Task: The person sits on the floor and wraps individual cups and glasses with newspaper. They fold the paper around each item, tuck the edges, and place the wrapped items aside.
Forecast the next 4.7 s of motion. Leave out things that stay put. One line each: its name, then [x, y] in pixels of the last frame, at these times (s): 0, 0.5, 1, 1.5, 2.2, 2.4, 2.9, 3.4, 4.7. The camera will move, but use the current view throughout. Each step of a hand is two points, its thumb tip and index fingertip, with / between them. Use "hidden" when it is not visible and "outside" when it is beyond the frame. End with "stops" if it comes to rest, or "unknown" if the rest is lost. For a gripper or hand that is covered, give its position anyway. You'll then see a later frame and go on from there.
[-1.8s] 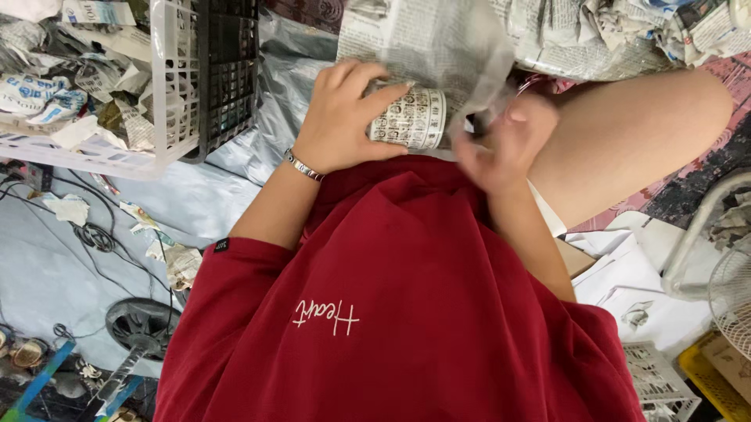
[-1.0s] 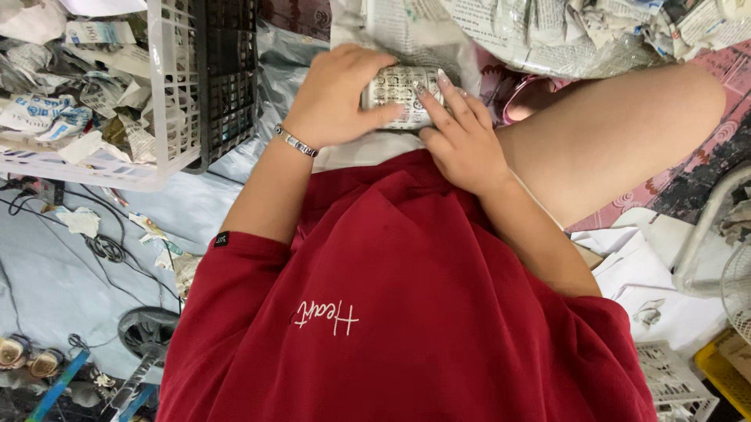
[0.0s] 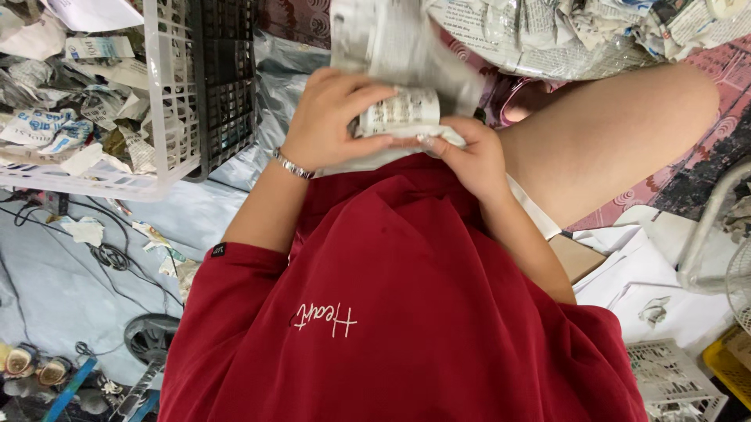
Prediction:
newspaper sheet with colourful print: [399, 70] [407, 79] [398, 91] [403, 108] [404, 117] [399, 119] [398, 102] [405, 93] [462, 120]
left hand: [388, 141]/[391, 93] [382, 140]/[383, 96] [411, 164]/[407, 129] [404, 168]/[418, 109] [407, 164]/[392, 119] [399, 165]/[394, 107] [391, 117]/[383, 81] [388, 127]/[413, 75] [448, 209]/[476, 101]
right hand: [429, 142]/[431, 128] [434, 147]/[428, 146] [448, 122]/[438, 128] [459, 120]/[463, 125] [407, 178]/[408, 124] [414, 168]/[409, 114] [412, 149]/[418, 97] [417, 134]/[428, 68] [516, 191]/[562, 138]

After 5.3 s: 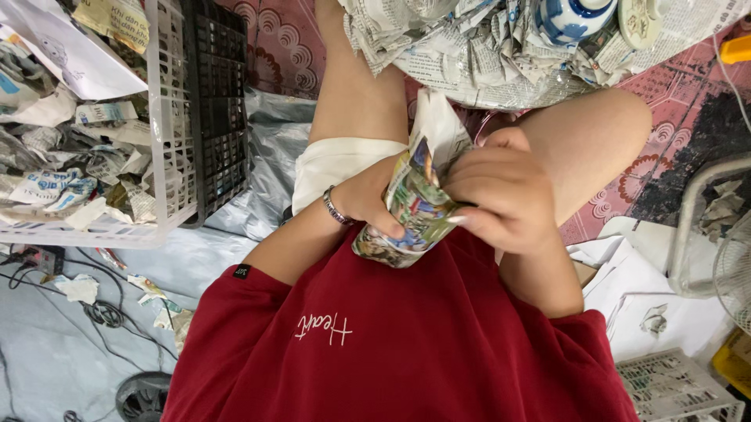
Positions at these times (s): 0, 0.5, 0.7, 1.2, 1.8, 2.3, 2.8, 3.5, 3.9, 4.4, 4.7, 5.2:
newspaper sheet with colourful print: [413, 193] [423, 191] [423, 191] [450, 161] [466, 142] [471, 168] [456, 149] [489, 94] [495, 88] [485, 122] [474, 120] [494, 143]
left hand: [405, 239]/[440, 197] [392, 219]/[451, 177] [401, 221]/[450, 173] [457, 202]/[469, 93] [461, 175]/[470, 72] [453, 195]/[501, 125] [452, 170]/[483, 97] [464, 162]/[475, 99] [454, 145]/[426, 67] [444, 141]/[502, 119] [452, 148]/[476, 108] [477, 209]/[478, 97]
right hand: [458, 217]/[460, 196] [464, 160]/[457, 144] [478, 171]/[468, 155] [470, 177]/[486, 151] [474, 154]/[493, 138] [457, 202]/[502, 199] [451, 152]/[482, 149] [483, 130]/[552, 93] [452, 145]/[546, 143] [442, 198]/[539, 197] [443, 217]/[531, 193] [512, 204]/[510, 74]

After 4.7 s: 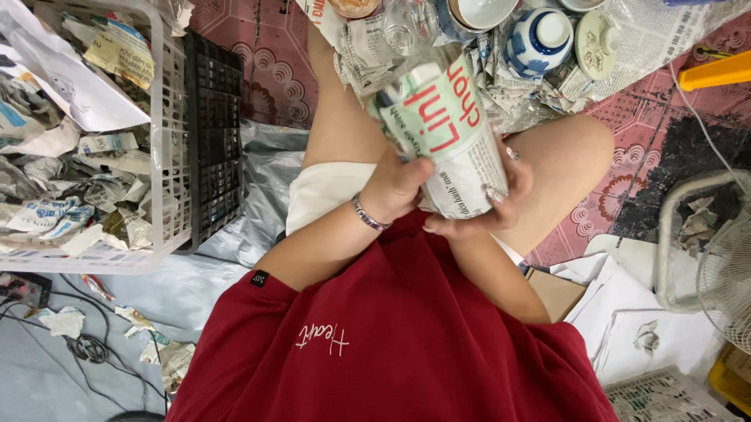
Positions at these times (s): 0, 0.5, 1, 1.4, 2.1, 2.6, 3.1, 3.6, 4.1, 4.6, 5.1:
newspaper sheet with colourful print: [446, 135] [465, 154] [467, 155] [458, 171] [439, 150] [450, 165] [444, 180] [441, 189] [431, 243] [433, 242] [435, 237]
left hand: [427, 162]/[449, 124] [456, 217]/[447, 113] [461, 215]/[450, 114] [454, 206]/[451, 130] [442, 176]/[426, 108] [451, 194]/[440, 126] [448, 214]/[437, 134] [444, 226]/[455, 140] [440, 259]/[464, 237] [441, 240]/[469, 196] [448, 239]/[463, 210]
right hand: [427, 227]/[505, 198] [483, 209]/[474, 91] [465, 193]/[471, 109] [451, 181]/[460, 122] [404, 193]/[450, 130] [442, 179]/[494, 77] [452, 194]/[431, 163] [436, 233]/[423, 178] [460, 252]/[421, 219] [460, 217]/[428, 207] [451, 229]/[420, 193]

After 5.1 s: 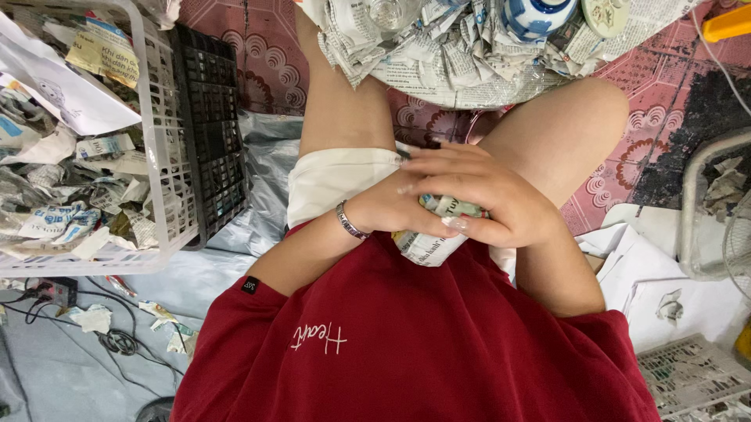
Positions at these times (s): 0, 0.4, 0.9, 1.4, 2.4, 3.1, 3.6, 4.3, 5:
newspaper sheet with colourful print: [434, 229] [433, 196] [435, 163] [440, 164] [446, 142] [446, 146] [443, 142] [437, 138] [462, 171]
left hand: [448, 230]/[464, 198] [458, 215]/[452, 147] [447, 182]/[433, 123] [438, 177]/[423, 99] [450, 187]/[436, 178] [448, 187]/[434, 183] [444, 175]/[446, 163] [442, 143]/[440, 139] [453, 199]/[468, 129]
right hand: [449, 221]/[415, 185] [446, 184]/[433, 119] [427, 147]/[436, 101] [469, 123]/[428, 116] [508, 114]/[477, 80] [482, 122]/[457, 110] [478, 129]/[462, 112] [476, 126]/[460, 110] [506, 139]/[457, 136]

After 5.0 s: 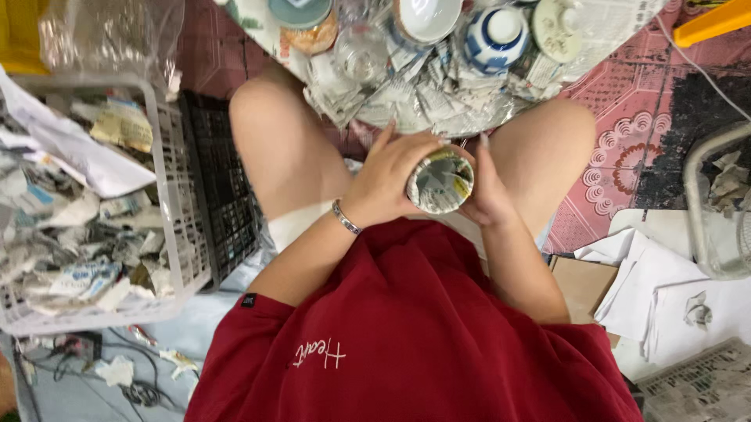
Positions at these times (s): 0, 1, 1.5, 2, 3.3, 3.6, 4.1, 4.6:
newspaper sheet with colourful print: [442, 179] outside outside outside stops
newspaper sheet with black-and-white photo: hidden [365, 98] [365, 98] [365, 98] [345, 75] [320, 45] [265, 98] [315, 141]
clear glass mug: [360, 59] [360, 59] [360, 59] [360, 59] [418, 47] [404, 57] [353, 46] [345, 41]
left hand: [440, 207]/[439, 141] [328, 129]/[327, 112] [329, 123]/[327, 109] [334, 120]/[330, 108] [309, 67]/[306, 68] [265, 71]/[268, 62] [228, 121]/[232, 127] [284, 141]/[302, 145]
right hand: [482, 143]/[438, 148] outside outside/[619, 16] [577, 29]/[623, 2] [418, 91]/[438, 90] [406, 96]/[424, 94] [360, 86]/[363, 39] [367, 139]/[375, 81]

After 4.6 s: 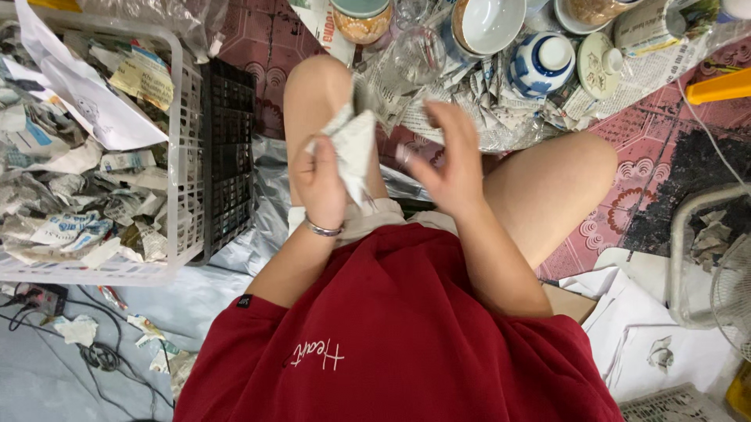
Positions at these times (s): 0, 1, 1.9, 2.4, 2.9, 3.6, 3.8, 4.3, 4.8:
newspaper sheet with black-and-white photo: [350, 143] [406, 179] [413, 168] [386, 181] [326, 172] [331, 140] [325, 133] [338, 130] [312, 124]
clear glass mug: [411, 59] [411, 59] [411, 59] [411, 59] [411, 59] [411, 59] [411, 59] [418, 52] [353, 191]
left hand: [321, 136]/[336, 144] [346, 130]/[335, 147] [413, 201]/[421, 159] [310, 128]/[320, 110] [277, 96]/[303, 57] [379, 162]/[365, 111] [372, 158]/[370, 114] [380, 173]/[363, 112] [378, 159]/[353, 111]
right hand: [404, 155]/[429, 104] [462, 191]/[465, 176] [486, 176]/[471, 154] [439, 192]/[430, 176] [389, 196]/[397, 204] [434, 81]/[451, 27] [416, 86]/[423, 51] [411, 82]/[431, 72] [391, 217]/[388, 200]

